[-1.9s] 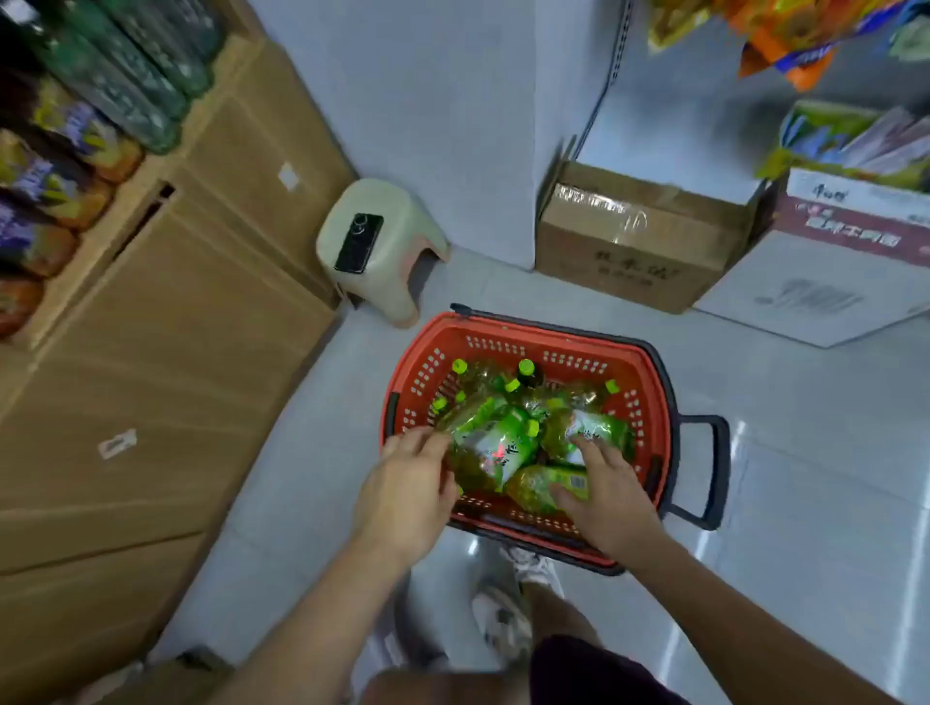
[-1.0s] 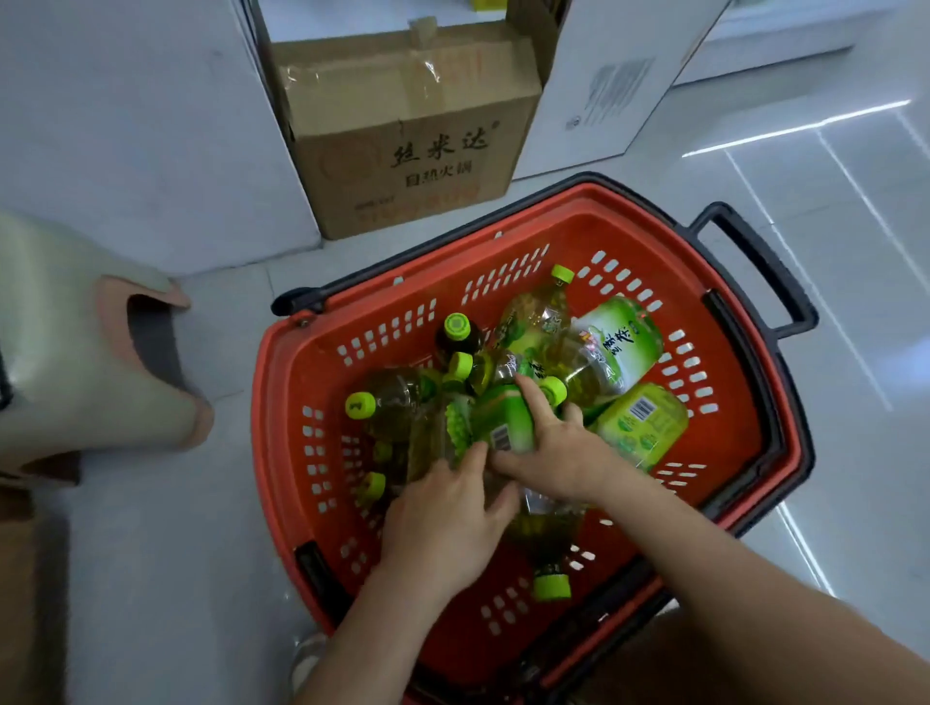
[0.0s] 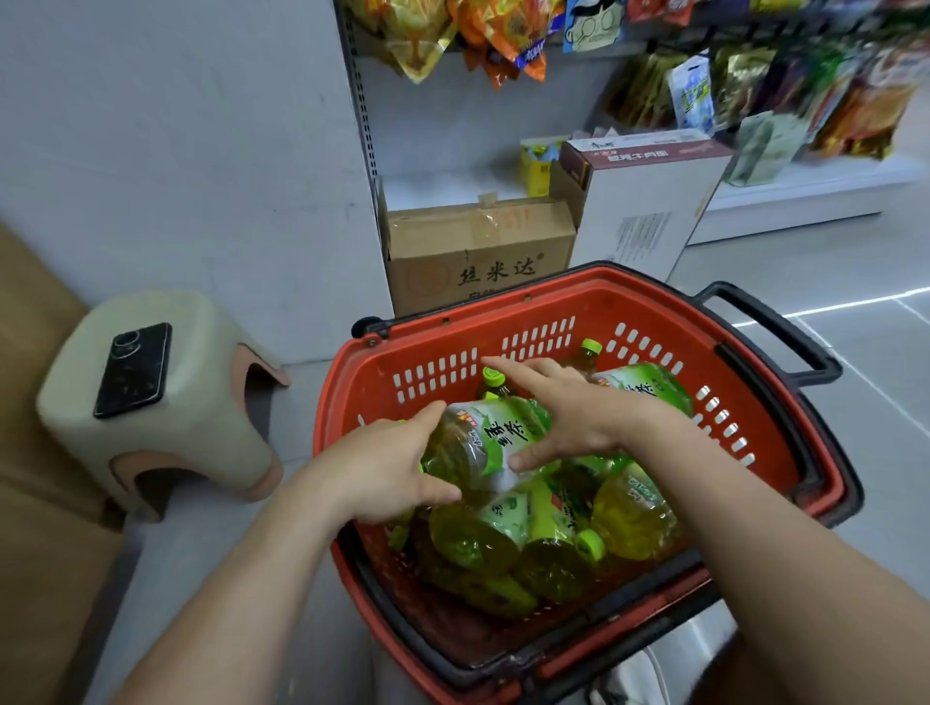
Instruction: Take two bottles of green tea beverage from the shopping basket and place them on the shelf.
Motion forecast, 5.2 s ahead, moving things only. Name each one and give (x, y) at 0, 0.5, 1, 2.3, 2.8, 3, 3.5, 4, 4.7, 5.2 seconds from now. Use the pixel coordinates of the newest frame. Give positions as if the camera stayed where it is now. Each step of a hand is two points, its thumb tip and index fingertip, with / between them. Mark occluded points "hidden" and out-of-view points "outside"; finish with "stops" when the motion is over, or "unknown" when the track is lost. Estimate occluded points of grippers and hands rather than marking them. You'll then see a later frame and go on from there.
large green tea bottle: (487, 443) (518, 360) (622, 377) (590, 431) (598, 416) (577, 377) hidden hidden hidden hidden
large green tea bottle: (639, 392) (639, 392) hidden (511, 468) (510, 449) (417, 398) hidden hidden hidden hidden
left hand: (466, 491)/(444, 390) (529, 339)/(470, 290) (623, 342)/(585, 309) (519, 419)/(442, 384) (538, 404)/(483, 384) (447, 377)/(366, 331) unknown
right hand: (508, 468)/(484, 350) (496, 412)/(542, 327) (613, 348)/(591, 321) (566, 423)/(583, 356) (570, 384)/(600, 339) (575, 313)/(576, 295) unknown

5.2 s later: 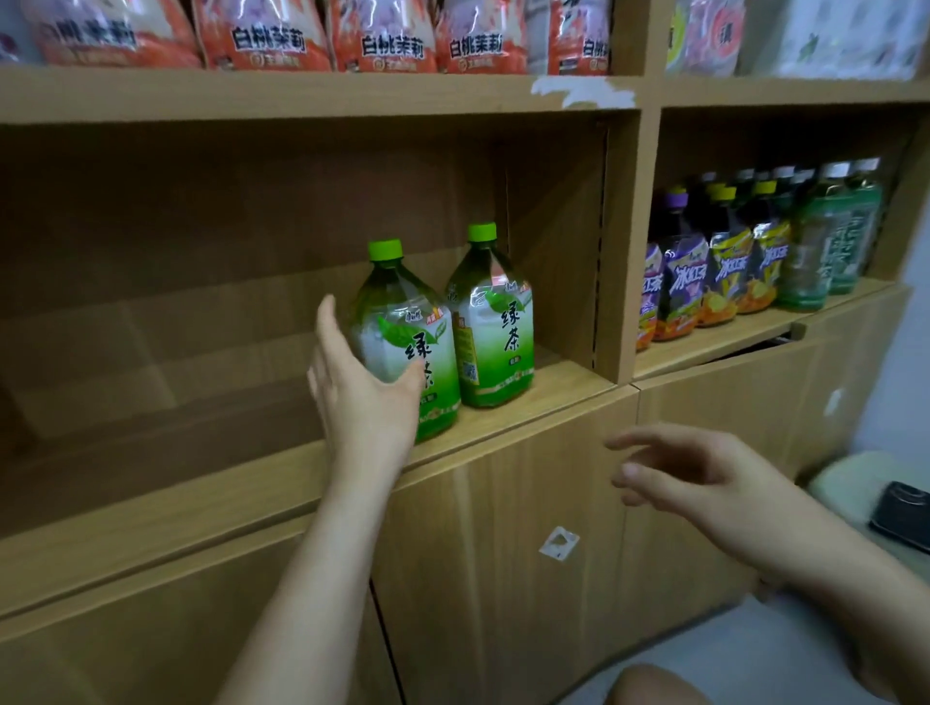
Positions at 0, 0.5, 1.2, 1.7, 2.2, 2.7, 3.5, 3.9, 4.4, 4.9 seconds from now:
pale grape green tea bottle: hidden hidden outside outside outside outside (199, 409) (181, 405) (175, 384) (160, 370)
slim green tea bottle: hidden hidden outside outside outside outside (421, 364) (295, 375) (283, 363) (277, 358)
left hand: (424, 357)/(335, 297) outside outside outside outside outside (237, 400)/(121, 366) (221, 416)/(123, 405) (213, 402)/(68, 369) (408, 351)/(367, 259)
right hand: (612, 478)/(594, 454) outside outside outside outside outside (352, 359)/(438, 281) (236, 366)/(328, 301) (238, 365)/(312, 309) (472, 311)/(507, 261)

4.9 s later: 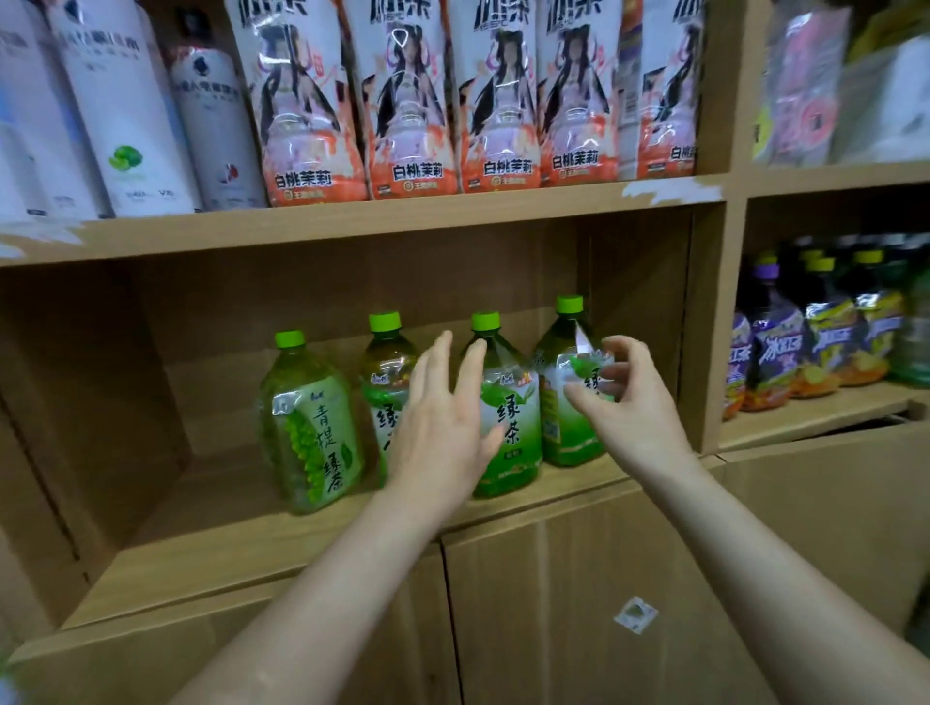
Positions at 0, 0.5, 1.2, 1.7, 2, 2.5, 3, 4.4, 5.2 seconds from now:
large green tea bottle: (497, 410) (504, 410) (274, 493) (189, 473) (183, 435) (221, 401) stops
large green tea bottle: (573, 387) (572, 385) (460, 432) (227, 488) (224, 480) (204, 491) (184, 476) (190, 430) (172, 447)
pale grape green tea bottle: (310, 429) (310, 429) (310, 429) (310, 429) (310, 429) (310, 429) (310, 429) (310, 429) (331, 385)
slim green tea bottle: (389, 400) (389, 400) (389, 400) (389, 400) (389, 400) (389, 400) (389, 400) (389, 400) (441, 385)
left hand: (503, 413)/(474, 333) (536, 417)/(523, 335) (299, 521)/(255, 402) (143, 506)/(135, 393) (219, 556)/(130, 427) (211, 537)/(97, 414) (190, 502)/(100, 389) (203, 461)/(145, 415) (342, 408)/(306, 387)
right hand: (563, 381)/(595, 337) (536, 363)/(583, 311) (389, 381)/(439, 291) (109, 454)/(216, 364) (105, 454)/(223, 381) (121, 485)/(204, 397) (255, 455)/(242, 392) (295, 445)/(297, 371) (420, 399)/(452, 368)

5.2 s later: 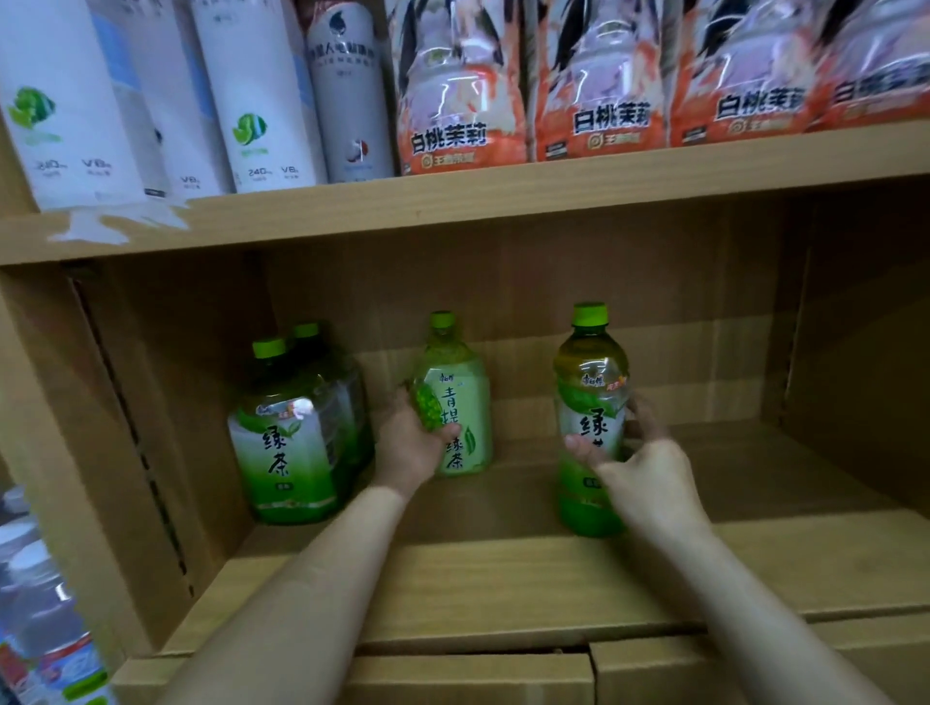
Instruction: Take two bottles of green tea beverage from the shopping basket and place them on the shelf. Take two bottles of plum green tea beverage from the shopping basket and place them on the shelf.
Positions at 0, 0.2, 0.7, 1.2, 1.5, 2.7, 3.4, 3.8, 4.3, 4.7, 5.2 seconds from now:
slim green tea bottle: (593, 422) (597, 419) (613, 421) (792, 411) (774, 382) (789, 338) stops
left hand: (459, 427)/(421, 398) (458, 420)/(422, 397) (641, 464)/(598, 429) (792, 483)/(746, 424) (772, 437)/(743, 398) outside unknown
right hand: (564, 438)/(605, 397) (575, 444)/(602, 410) (631, 487)/(639, 456) (808, 458)/(802, 430) (798, 446)/(800, 407) outside unknown

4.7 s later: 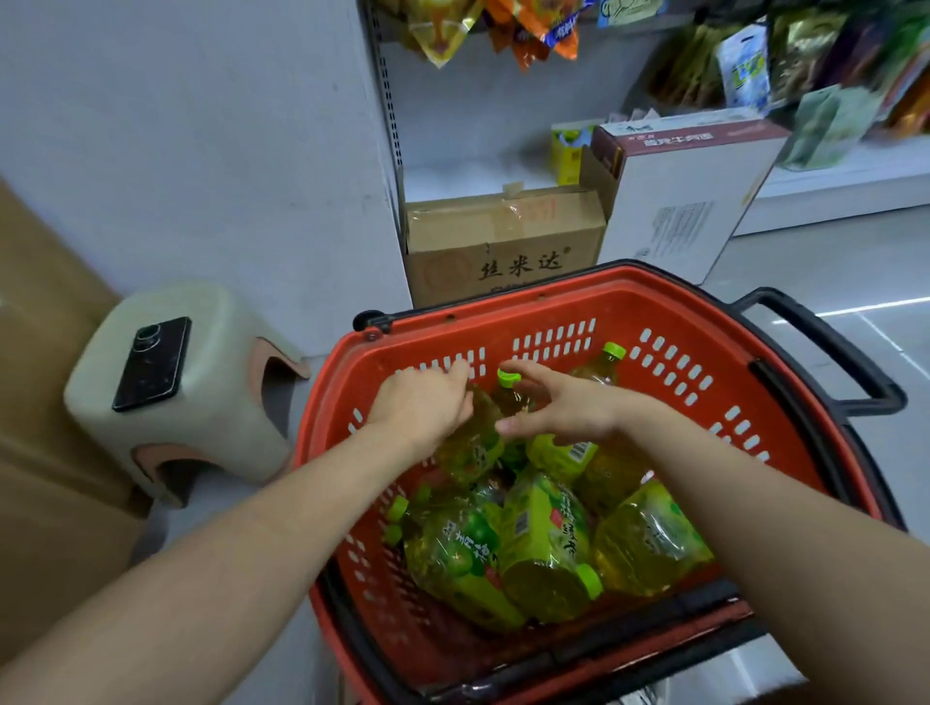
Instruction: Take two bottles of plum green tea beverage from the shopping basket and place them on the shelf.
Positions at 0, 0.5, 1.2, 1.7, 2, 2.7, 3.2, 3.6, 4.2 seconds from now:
plum green tea bottle: (472, 436) (601, 369) (629, 370) hidden hidden hidden hidden hidden hidden
slim green tea bottle: (510, 404) (510, 404) (496, 435) hidden hidden hidden hidden hidden hidden
left hand: (473, 380)/(455, 367) (538, 233)/(539, 242) (512, 388)/(489, 372) unknown
right hand: (493, 431)/(497, 359) (558, 341)/(580, 286) (574, 327)/(624, 284) unknown

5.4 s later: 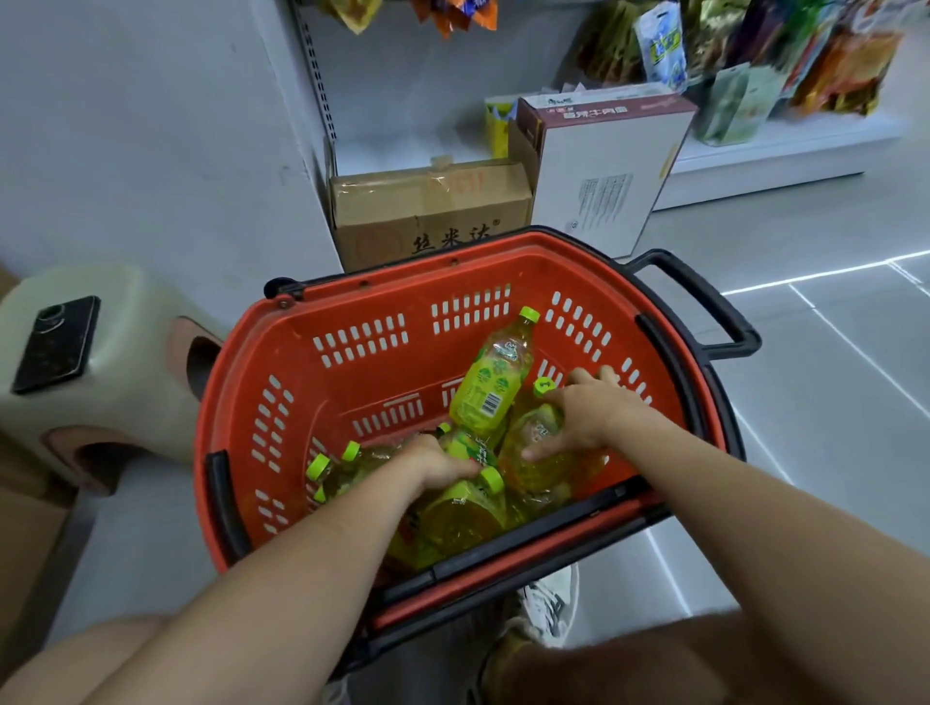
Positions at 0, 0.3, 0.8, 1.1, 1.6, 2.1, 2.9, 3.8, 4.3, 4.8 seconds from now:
plum green tea bottle: (465, 501) (452, 508) (434, 503) (334, 476) hidden hidden hidden hidden hidden hidden
plum green tea bottle: (538, 443) (533, 442) (548, 383) (499, 320) hidden hidden hidden hidden hidden hidden
left hand: (481, 465)/(433, 450) (469, 468)/(418, 443) (457, 459)/(398, 440) (363, 439)/(284, 399) unknown
right hand: (522, 460)/(545, 393) (566, 461)/(544, 391) (525, 345)/(565, 346) (477, 266)/(508, 275) unknown

